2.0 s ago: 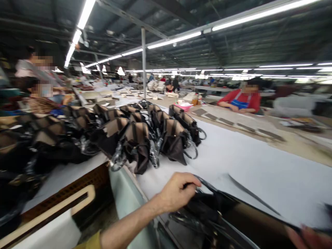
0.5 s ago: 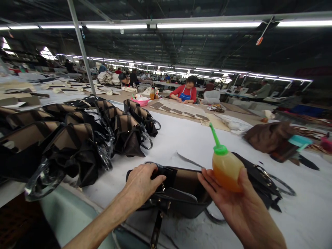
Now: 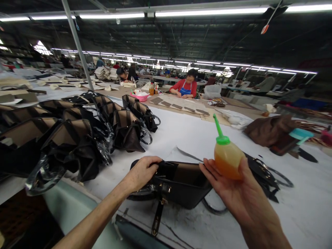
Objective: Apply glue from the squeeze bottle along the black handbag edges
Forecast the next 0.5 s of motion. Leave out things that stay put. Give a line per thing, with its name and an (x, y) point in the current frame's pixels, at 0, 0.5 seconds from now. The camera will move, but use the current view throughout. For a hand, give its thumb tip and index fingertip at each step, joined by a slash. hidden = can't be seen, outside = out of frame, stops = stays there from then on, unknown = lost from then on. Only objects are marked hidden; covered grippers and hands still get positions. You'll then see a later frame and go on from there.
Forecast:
left hand: (157, 166)/(165, 169) (171, 172)/(162, 157)

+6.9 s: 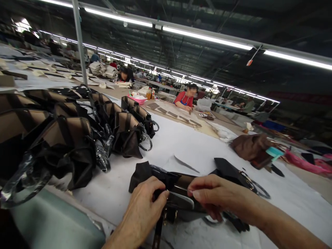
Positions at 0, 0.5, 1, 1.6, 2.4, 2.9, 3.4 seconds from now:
pink thread snips: (186, 190) (182, 188) (176, 182) (175, 182) (174, 181) (176, 178) (175, 178)
left hand: (166, 191)/(167, 197) (163, 185)/(164, 195) (162, 184)/(164, 192) (162, 182)/(164, 189) (163, 182)/(165, 191) (164, 181)/(166, 190) (166, 180)/(168, 190)
right hand: (192, 195)/(190, 200) (181, 183)/(183, 195) (174, 178)/(175, 190) (179, 177)/(179, 190) (175, 175)/(174, 190) (179, 177)/(178, 186) (178, 175)/(177, 187)

